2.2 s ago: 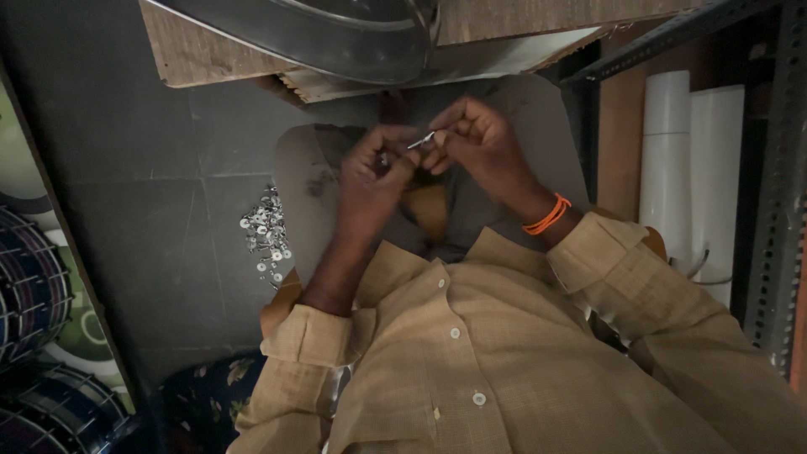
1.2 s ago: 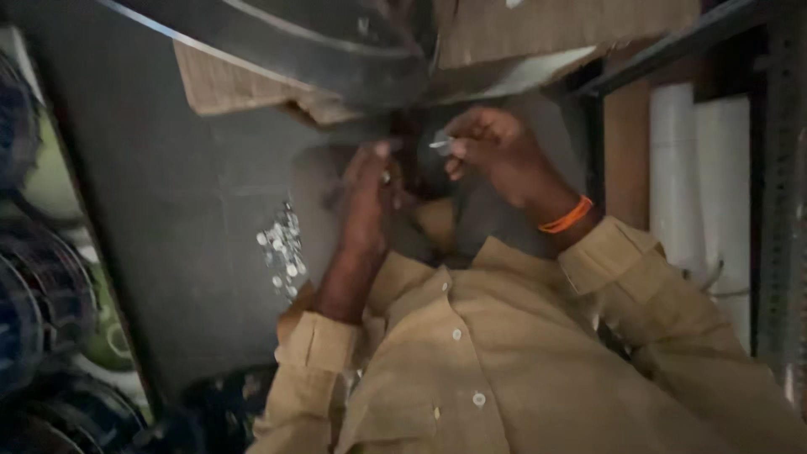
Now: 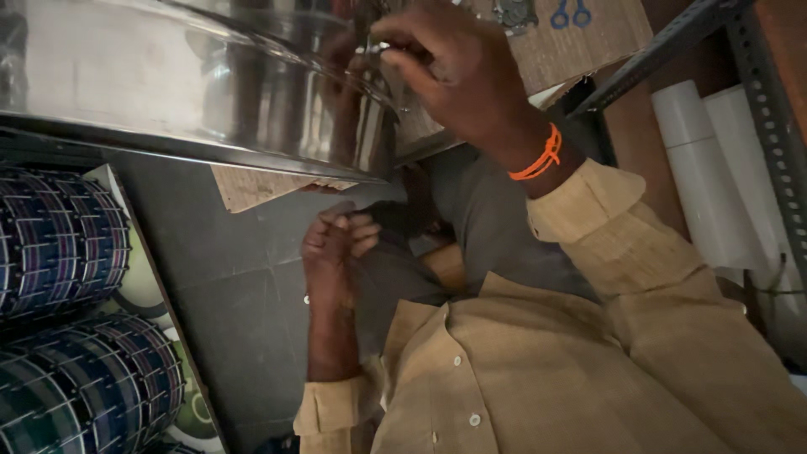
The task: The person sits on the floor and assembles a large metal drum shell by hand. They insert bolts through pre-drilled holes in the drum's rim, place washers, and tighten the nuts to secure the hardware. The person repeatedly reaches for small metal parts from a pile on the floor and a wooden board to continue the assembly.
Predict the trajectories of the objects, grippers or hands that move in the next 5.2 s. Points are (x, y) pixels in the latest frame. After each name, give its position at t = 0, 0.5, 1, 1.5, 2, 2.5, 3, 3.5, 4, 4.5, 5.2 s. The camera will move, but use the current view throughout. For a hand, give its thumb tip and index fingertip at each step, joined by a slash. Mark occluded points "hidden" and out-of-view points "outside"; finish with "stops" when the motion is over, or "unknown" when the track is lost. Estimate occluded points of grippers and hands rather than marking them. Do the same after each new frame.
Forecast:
large shiny steel drum shell: (202, 82) (202, 82) outside (136, 4) outside (134, 18) (136, 15) (135, 16) (175, 5) (156, 11) (168, 6)
small steel eye bolt: (376, 49) (373, 53) (374, 56) (365, 78) (373, 81) (368, 75) (367, 84) (372, 78) (368, 88) (370, 94) (374, 88)
left hand: (343, 217)/(349, 208) (341, 97)/(333, 73) (367, 67)/(366, 44) (365, 81)/(373, 57) (374, 77)/(380, 61) (349, 88)/(359, 68) (362, 86)/(363, 67) (362, 90)/(360, 53) (369, 77)/(376, 58) (376, 87)/(377, 59) (379, 77)/(386, 59)
right hand: (391, 58)/(387, 35) (379, 59)/(381, 34) (386, 69)/(381, 39) (379, 76)/(379, 54) (381, 89)/(387, 67) (371, 75)/(404, 88) (374, 96)/(387, 74) (376, 91)/(391, 85) (380, 89)/(374, 65) (383, 101)/(379, 77) (385, 96)/(390, 79)

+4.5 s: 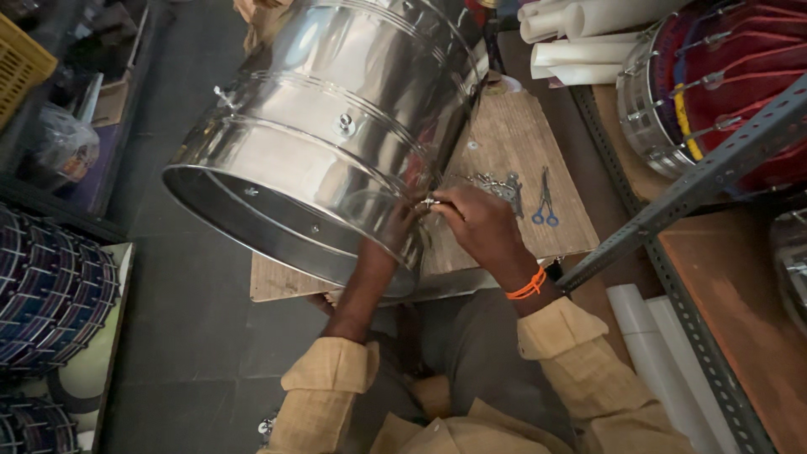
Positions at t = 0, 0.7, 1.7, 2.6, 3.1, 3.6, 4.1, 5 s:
left hand: (420, 209)/(424, 195) (422, 205)/(427, 199) (407, 220)/(417, 200) (412, 223)/(422, 203) (423, 207)/(427, 198) (420, 212)/(416, 198) (416, 221)/(426, 202) (420, 213)/(419, 190)

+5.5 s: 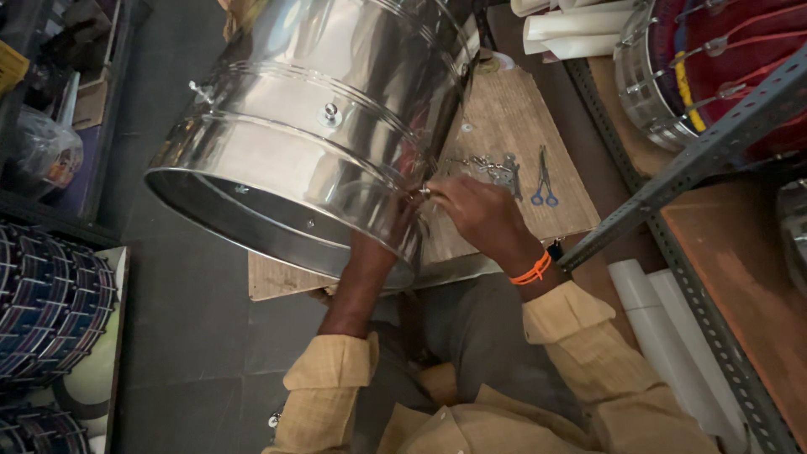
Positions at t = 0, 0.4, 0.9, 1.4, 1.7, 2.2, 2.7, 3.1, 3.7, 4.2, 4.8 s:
large shiny steel drum shell: (320, 126) (323, 126) (327, 125) (326, 121) (328, 120) (325, 122) (319, 124) (317, 124) (318, 122) (318, 121) (334, 113)
left hand: (416, 209)/(417, 189) (412, 218)/(417, 197) (413, 209)/(418, 186) (414, 199)/(413, 179) (417, 196)/(414, 178) (414, 199)/(411, 180) (412, 199)/(412, 181) (412, 197)/(413, 181) (412, 195)/(411, 179) (390, 232)/(397, 207) (425, 228)/(413, 186)
right hand: (435, 203)/(433, 185) (431, 195)/(443, 191) (429, 194)/(443, 188) (428, 195)/(442, 188) (430, 194)/(445, 188) (429, 196)/(444, 190) (428, 196)/(443, 189) (427, 194)/(442, 188) (427, 193)/(442, 187) (427, 192)/(442, 188) (431, 186)/(438, 189)

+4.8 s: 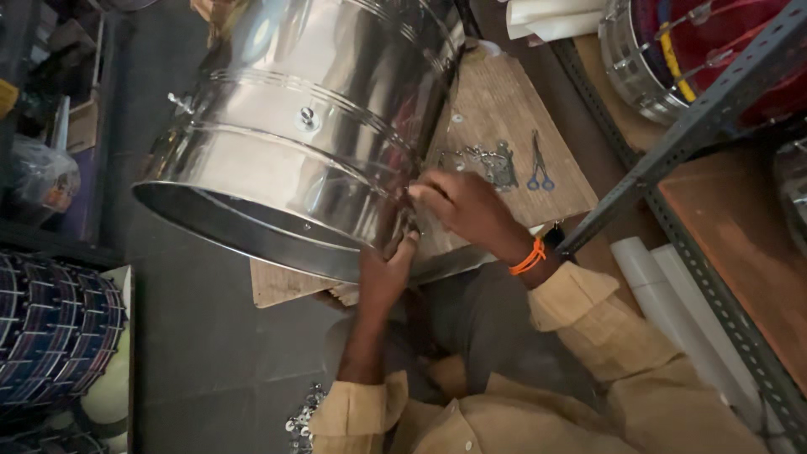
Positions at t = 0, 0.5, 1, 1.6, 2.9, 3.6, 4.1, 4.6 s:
large shiny steel drum shell: (305, 126) (312, 129) (312, 128) (311, 129) (313, 129) (306, 136) (304, 140) (302, 147)
left hand: (413, 234)/(396, 192) (411, 241)/(405, 202) (413, 238)/(401, 198) (413, 239)/(402, 196) (420, 238)/(413, 194) (418, 242)/(404, 192) stops
right hand: (414, 191)/(422, 192) (423, 195)/(437, 196) (431, 198)/(429, 187) (425, 196)/(432, 185) (443, 199)/(432, 181) (423, 185)/(438, 198) (429, 183)/(436, 200) (446, 202)/(427, 185)

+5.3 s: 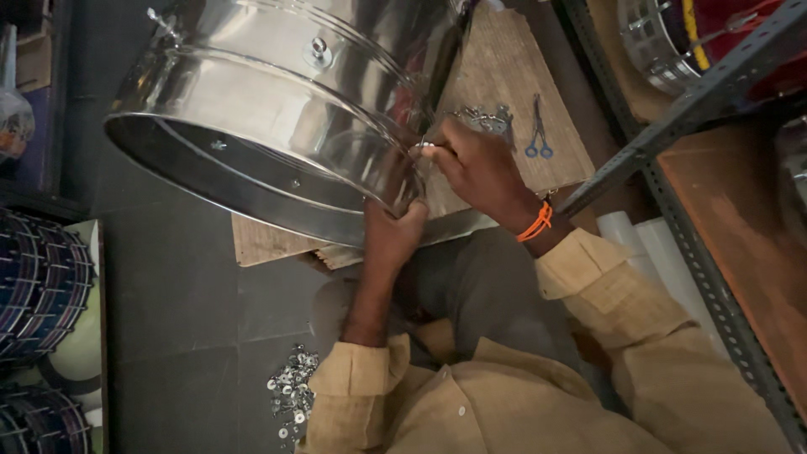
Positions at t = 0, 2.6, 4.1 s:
large shiny steel drum shell: (288, 98) (270, 156) (247, 146)
left hand: (417, 203)/(404, 145) (317, 235)/(333, 222) (366, 229)/(293, 181)
right hand: (426, 149)/(437, 145) (219, 137)/(250, 92) (384, 227)/(355, 204)

